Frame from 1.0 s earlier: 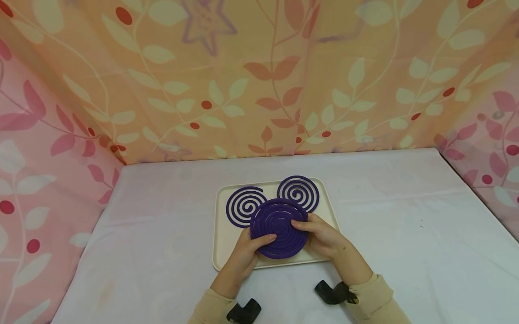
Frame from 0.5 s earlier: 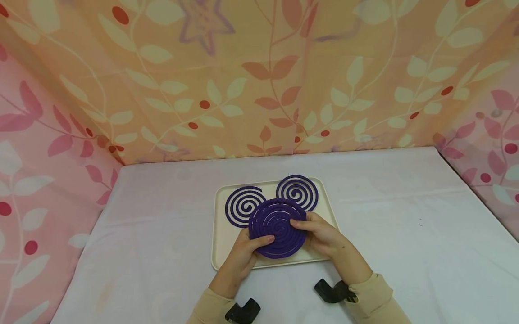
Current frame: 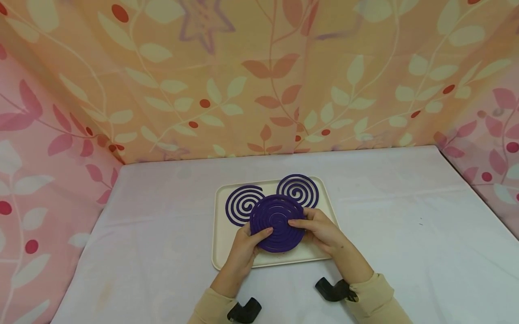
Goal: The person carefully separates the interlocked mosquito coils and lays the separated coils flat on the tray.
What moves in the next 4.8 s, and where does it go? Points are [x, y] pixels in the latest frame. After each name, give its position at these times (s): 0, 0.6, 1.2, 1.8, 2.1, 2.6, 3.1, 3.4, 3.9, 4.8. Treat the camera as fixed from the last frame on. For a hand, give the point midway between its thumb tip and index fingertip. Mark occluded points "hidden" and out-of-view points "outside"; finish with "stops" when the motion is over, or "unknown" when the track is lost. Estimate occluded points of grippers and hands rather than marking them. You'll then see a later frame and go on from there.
purple spiral mosquito coil: [277, 223] [278, 226] [279, 225] [278, 225] [278, 224] [280, 219] [282, 221] [281, 221] [286, 219] [290, 219]
left hand: [270, 226] [274, 229] [276, 231] [275, 230] [275, 230] [265, 220] [259, 219] [257, 219] [263, 221] [273, 226]
right hand: [288, 222] [288, 224] [288, 222] [287, 222] [288, 222] [293, 215] [293, 211] [293, 212] [300, 209] [307, 206]

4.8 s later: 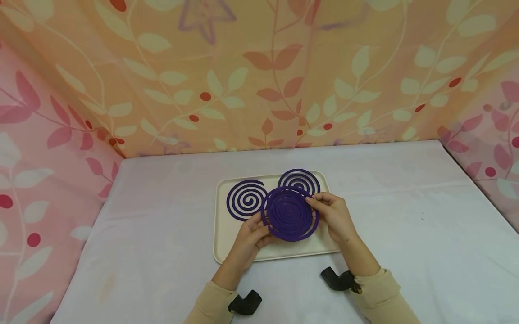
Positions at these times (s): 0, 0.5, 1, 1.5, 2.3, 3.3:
purple spiral mosquito coil: [287, 213] [278, 204] [277, 205] [278, 207] [260, 222] [242, 244]
purple spiral mosquito coil: [291, 214] [282, 207] [282, 208] [282, 215] [301, 218] [313, 236]
left hand: [274, 221] [269, 219] [270, 218] [269, 217] [245, 230] [219, 251]
right hand: [309, 202] [302, 207] [299, 208] [298, 209] [316, 213] [331, 232]

